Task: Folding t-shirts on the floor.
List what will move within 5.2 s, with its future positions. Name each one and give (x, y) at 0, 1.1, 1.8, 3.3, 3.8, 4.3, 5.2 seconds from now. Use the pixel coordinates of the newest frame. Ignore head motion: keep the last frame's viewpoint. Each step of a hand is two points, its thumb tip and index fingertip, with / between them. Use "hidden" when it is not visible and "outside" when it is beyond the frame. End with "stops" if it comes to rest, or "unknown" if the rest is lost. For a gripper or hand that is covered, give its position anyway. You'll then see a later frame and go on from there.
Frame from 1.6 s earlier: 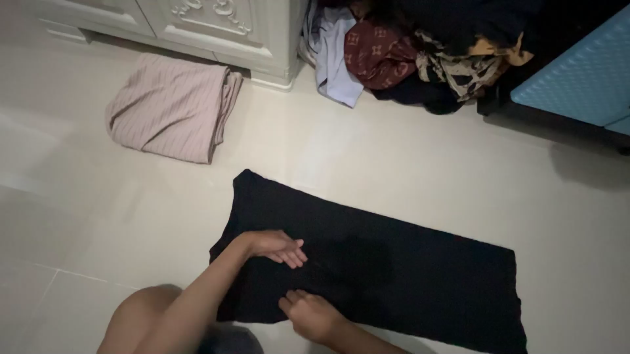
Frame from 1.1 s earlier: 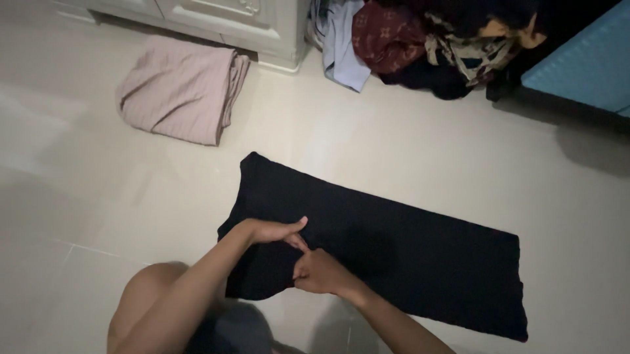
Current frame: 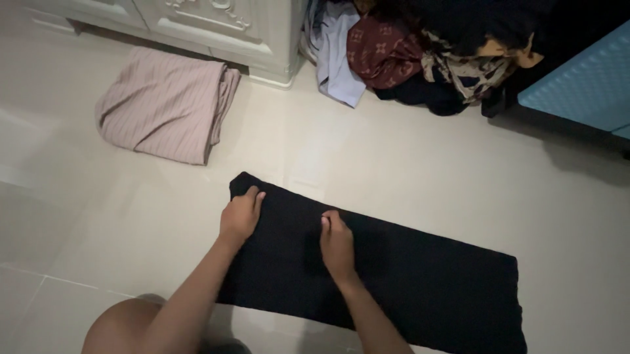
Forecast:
black t-shirt with Save Palestine print: (372, 277) (369, 278) (370, 269) (358, 234) (326, 210) (292, 213) (307, 216)
left hand: (264, 193)/(257, 196) (309, 239)/(300, 199) (321, 251)/(310, 208) (428, 253)/(426, 235) (297, 186)/(280, 185) (240, 193)/(229, 184) (289, 202)/(279, 175)
right hand: (325, 217)/(325, 216) (329, 222)/(332, 221) (337, 259)/(349, 226) (505, 263)/(502, 267) (288, 213)/(322, 169) (313, 210)/(327, 184) (367, 218)/(388, 197)

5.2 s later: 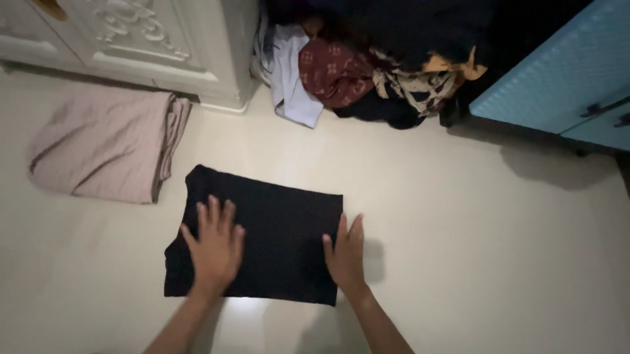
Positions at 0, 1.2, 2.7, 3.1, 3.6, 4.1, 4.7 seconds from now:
black t-shirt with Save Palestine print: (261, 241) (349, 209) (343, 213) (348, 209) (347, 242) (401, 239) (595, 283)
left hand: (241, 228)/(228, 201) (310, 237)/(298, 209) (293, 156)/(297, 161) (337, 202)/(337, 182) (336, 236)/(338, 212) (369, 240)/(366, 215) (546, 280)/(552, 261)
right hand: (323, 237)/(343, 214) (334, 260)/(333, 230) (395, 167)/(393, 175) (340, 197)/(352, 177) (340, 232)/(357, 208) (382, 228)/(402, 209) (555, 277)/(583, 280)

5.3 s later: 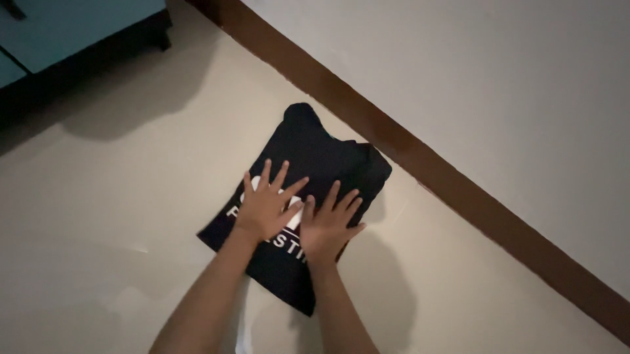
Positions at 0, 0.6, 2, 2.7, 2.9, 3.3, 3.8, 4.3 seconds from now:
black t-shirt with Save Palestine print: (300, 208) (296, 210) hidden (282, 248) stops
left hand: (301, 204)/(303, 178) (276, 229)/(271, 192) outside outside outside outside outside outside
right hand: (311, 198)/(340, 183) (301, 205)/(331, 180) outside outside outside outside outside outside

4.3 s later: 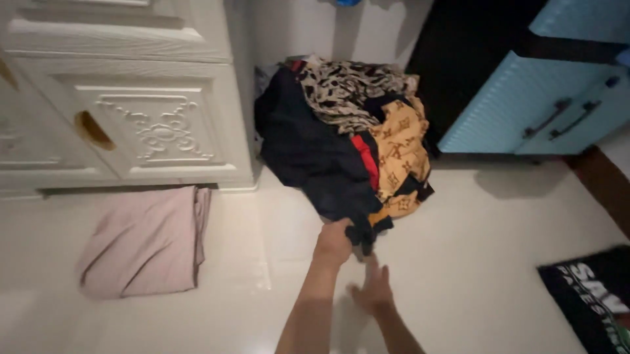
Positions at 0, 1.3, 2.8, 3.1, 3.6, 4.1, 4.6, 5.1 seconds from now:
navy t-shirt with orange-striped sleeves: (315, 157) (312, 149) (319, 198) (308, 193) (350, 156) (369, 255) (372, 283) (388, 268)
bunch of yellow monogram and leopard-print clothes: (384, 133) (384, 133) (445, 69) (394, 118) stops
left hand: (343, 238)/(348, 221) (367, 221)/(345, 204) (241, 205)/(284, 207) (279, 223)/(297, 242) (284, 88)/(285, 120) (366, 201)/(356, 203) (373, 265)/(368, 241) (317, 264)/(309, 259)
right hand: (348, 283)/(374, 252) (314, 297)/(342, 291) (441, 92)/(476, 62) (322, 236)/(313, 207) (457, 84)/(447, 97) (458, 143)/(461, 137) (417, 219)/(406, 208) (477, 185)/(475, 174)

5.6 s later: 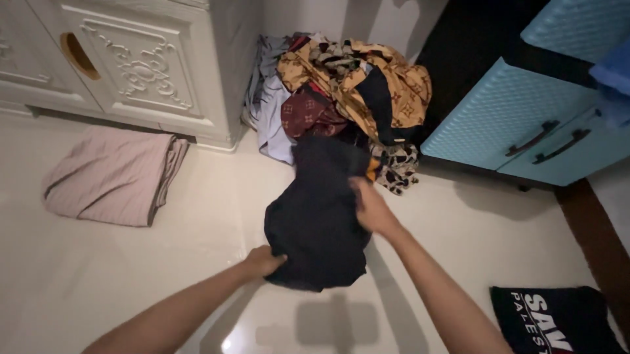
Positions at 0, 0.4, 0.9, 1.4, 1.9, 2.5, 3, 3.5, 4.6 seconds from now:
navy t-shirt with orange-striped sleeves: (317, 218) (318, 208) (346, 203) (327, 215) (330, 229) (339, 219) (332, 221) (339, 216) (307, 161)
left hand: (287, 256)/(275, 255) (303, 234)/(306, 230) (251, 177)/(262, 189) (246, 221)/(238, 219) (227, 244)/(227, 256) (236, 234)/(235, 243) (242, 201)/(248, 206) (235, 186)/(248, 191) (185, 213)/(189, 213)
right hand: (360, 210)/(358, 182) (359, 227)/(351, 224) (366, 189)/(374, 172) (396, 210)/(402, 205) (413, 227)/(412, 220) (441, 231)/(441, 237) (403, 223)/(409, 229) (463, 205)/(467, 215) (487, 221)/(471, 222)

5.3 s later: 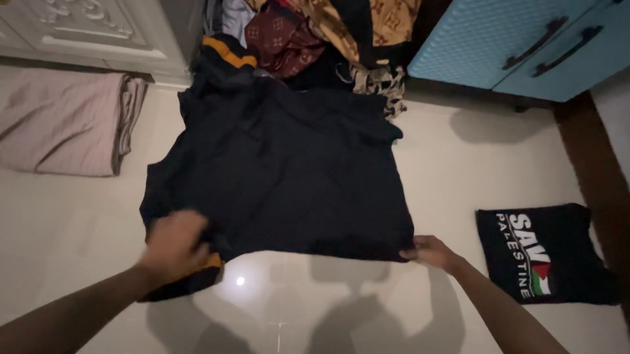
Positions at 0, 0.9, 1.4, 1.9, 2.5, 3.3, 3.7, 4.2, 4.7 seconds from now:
navy t-shirt with orange-striped sleeves: (281, 172) (279, 178) (284, 174) (279, 174) (279, 180) (281, 199) (277, 197) stops
left hand: (200, 249)/(192, 225) (232, 263)/(240, 244) (224, 252)/(223, 245) (225, 256)/(236, 239) (229, 275)/(240, 262) (263, 226)/(259, 219) (271, 188)/(262, 191) (260, 178)/(257, 187) (308, 253)/(310, 232)
right hand: (404, 254)/(406, 249) (401, 243)/(408, 239) (413, 241)/(415, 224) (408, 251)/(413, 236) (408, 255)/(422, 244) (413, 250)/(413, 237) (384, 186)/(399, 188) (389, 190)/(385, 188) (336, 221)/(333, 214)

